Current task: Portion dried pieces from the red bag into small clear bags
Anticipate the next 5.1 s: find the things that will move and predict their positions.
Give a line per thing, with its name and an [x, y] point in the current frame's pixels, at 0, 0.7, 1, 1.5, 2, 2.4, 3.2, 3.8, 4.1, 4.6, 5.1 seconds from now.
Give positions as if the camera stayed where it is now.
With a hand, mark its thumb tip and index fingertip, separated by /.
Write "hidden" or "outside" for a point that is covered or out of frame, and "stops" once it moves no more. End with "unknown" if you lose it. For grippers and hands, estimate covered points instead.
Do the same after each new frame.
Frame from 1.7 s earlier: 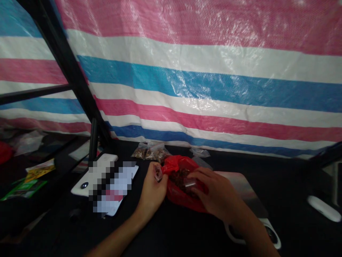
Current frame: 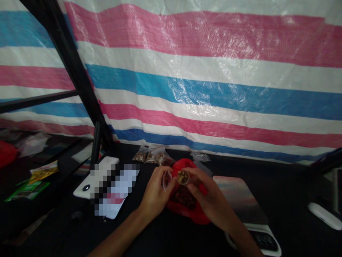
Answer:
red plastic bag of dried pieces: [186, 196] [186, 196] [186, 196] [186, 196] [186, 196] [186, 196] [193, 197] [195, 202] [195, 203] [193, 202] [186, 218]
small clear scoop cup: [184, 178] [178, 184] [181, 180] [185, 191] hidden hidden [189, 195] [189, 195] [189, 195] [189, 195] hidden
small clear zip bag: [167, 180] [169, 187] [170, 185] [160, 178] [170, 183] [173, 181] [239, 196] [241, 192] [241, 193] [241, 191] [233, 184]
left hand: [174, 177]/[173, 173] [180, 188]/[179, 180] [180, 184]/[177, 180] [169, 175]/[163, 168] [175, 189]/[170, 169] [179, 187]/[177, 177] [173, 183]/[178, 174] [166, 177]/[165, 177] [173, 180]/[168, 169] [173, 180]/[169, 169] [181, 191]/[180, 197]
right hand: [186, 183]/[181, 172] [183, 189]/[172, 176] [185, 185]/[179, 173] [188, 194]/[180, 188] [179, 193]/[176, 195] [184, 184]/[183, 179] [235, 178]/[228, 174] [235, 194]/[230, 179] [235, 202]/[230, 183] [234, 200]/[230, 182] [230, 191]/[229, 180]

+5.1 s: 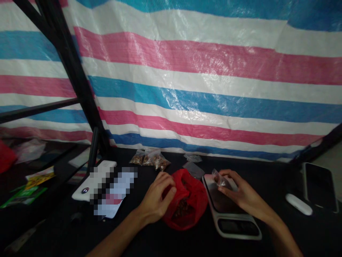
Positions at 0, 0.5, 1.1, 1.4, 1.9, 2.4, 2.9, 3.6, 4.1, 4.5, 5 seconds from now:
red plastic bag of dried pieces: [185, 200] [185, 200] [185, 200] [185, 200] [185, 200] [185, 200] [185, 200] [175, 200] [175, 196] [176, 192] [176, 192]
small clear zip bag: [221, 181] [174, 178] [179, 190] [178, 192] [180, 195] [179, 193] [182, 189] [169, 160] stops
small clear zip bag: [193, 157] [193, 157] [193, 157] [193, 157] [193, 157] [193, 157] [193, 157] [193, 157] [192, 158] [174, 167] [175, 187]
left hand: [175, 188]/[175, 193] [168, 176]/[173, 171] [172, 179]/[176, 182] [173, 180]/[174, 183] [175, 183]/[174, 187] [176, 182]/[175, 186] [172, 180]/[174, 181] [170, 184]/[174, 179] [160, 175]/[166, 173] [179, 194]/[183, 180] [176, 189]/[179, 174]
right hand: [218, 186]/[217, 177] [171, 186]/[174, 168] [183, 177]/[181, 180] [180, 179]/[179, 182] [179, 181]/[178, 184] [177, 182]/[177, 186] [181, 178]/[181, 182] [168, 149]/[166, 148] [195, 159]/[194, 154] [181, 184]/[180, 178] [181, 184]/[181, 188]

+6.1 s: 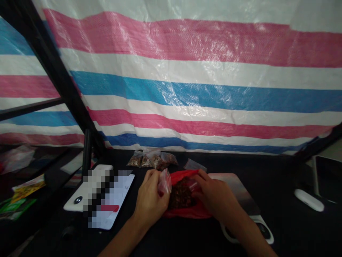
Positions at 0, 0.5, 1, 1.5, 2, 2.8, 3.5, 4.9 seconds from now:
small clear scoop cup: [193, 186] [188, 182] [187, 183] [186, 192] [183, 191] [184, 180] [186, 181] [173, 187]
small clear zip bag: [165, 183] [166, 182] [164, 180] [165, 184] [160, 177] [155, 172] [168, 185] [169, 191]
left hand: [165, 185]/[166, 179] [171, 187]/[176, 182] [167, 184]/[169, 176] [171, 187]/[168, 186] [171, 177]/[171, 173] [165, 173]/[161, 169] [172, 184]/[172, 178] [175, 192]/[175, 183]
right hand: [195, 191]/[191, 180] [193, 184]/[188, 178] [193, 189]/[185, 182] [191, 195]/[183, 188] [184, 193]/[180, 187] [185, 184]/[181, 179] [190, 184]/[184, 179] [179, 192]/[170, 185]

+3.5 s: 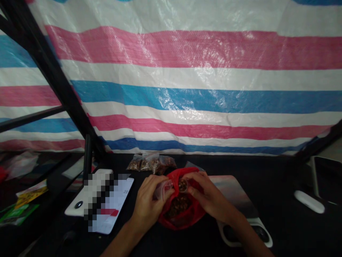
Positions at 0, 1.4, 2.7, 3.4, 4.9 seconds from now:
red plastic bag of dried pieces: [181, 200] [181, 200] [181, 200] [181, 200] [174, 201]
small clear scoop cup: [184, 186] [171, 192] [176, 185] [177, 182] [183, 195]
small clear zip bag: [163, 190] [166, 196] [155, 184] [162, 191] hidden
left hand: [170, 189]/[170, 183] [173, 196]/[173, 187] [164, 184]/[161, 183] [168, 188]/[166, 191] unknown
right hand: [187, 188]/[182, 184] [176, 197]/[167, 189] [182, 189]/[179, 184] [185, 188]/[176, 179] [189, 197]/[179, 192]

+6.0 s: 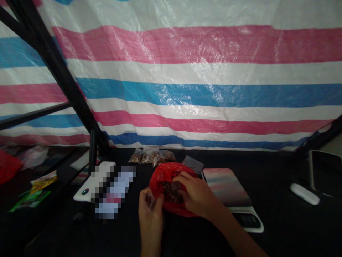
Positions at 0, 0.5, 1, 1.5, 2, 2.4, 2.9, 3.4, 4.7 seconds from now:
small clear scoop cup: [177, 187] [179, 191] [179, 181] [177, 171] [175, 174] [171, 179] [169, 179] [172, 173] [176, 171]
small clear zip bag: [150, 201] [153, 191] [140, 187] [165, 186] [169, 179] [168, 186] [167, 184] [166, 181] [161, 175]
left hand: [162, 192]/[156, 195] [164, 185]/[160, 187] [150, 180]/[145, 180] [171, 188]/[172, 186] [180, 179]/[181, 174] [177, 187]/[179, 178] [174, 187]/[175, 179] [175, 179]/[175, 175] [168, 180]/[163, 172]
right hand: [181, 192]/[172, 183] [180, 190]/[173, 181] [180, 187]/[172, 177] [181, 175]/[174, 165] [180, 176]/[174, 169] [176, 182]/[169, 171] [173, 183]/[168, 177] [180, 177]/[171, 171] [180, 175]/[178, 169]

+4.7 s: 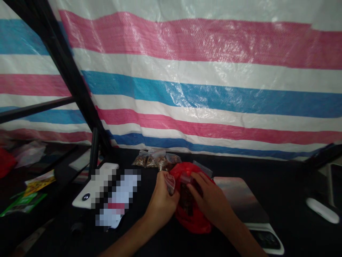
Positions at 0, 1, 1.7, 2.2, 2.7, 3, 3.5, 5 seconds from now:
red plastic bag of dried pieces: [190, 198] [187, 193] [189, 188] [187, 193] [186, 194] [185, 192] [188, 200] [188, 200]
small clear scoop cup: [185, 178] [188, 183] [192, 187] [189, 182] [185, 186] [183, 190] [185, 179] [190, 177]
small clear zip bag: [169, 183] [163, 174] [166, 193] [168, 180] [165, 184] [164, 185] [170, 184] [163, 192]
left hand: [177, 188]/[172, 180] [173, 177]/[166, 172] [181, 188]/[179, 183] [174, 187]/[172, 180] [174, 184]/[171, 178] [175, 184]/[173, 178] [183, 183]/[178, 184] [175, 185]/[172, 184]
right hand: [190, 184]/[187, 176] [192, 189]/[189, 186] [202, 191]/[187, 180] [196, 188]/[186, 176] [190, 190]/[183, 180] [189, 194]/[180, 184] [189, 185]/[184, 174] [194, 181]/[190, 173]

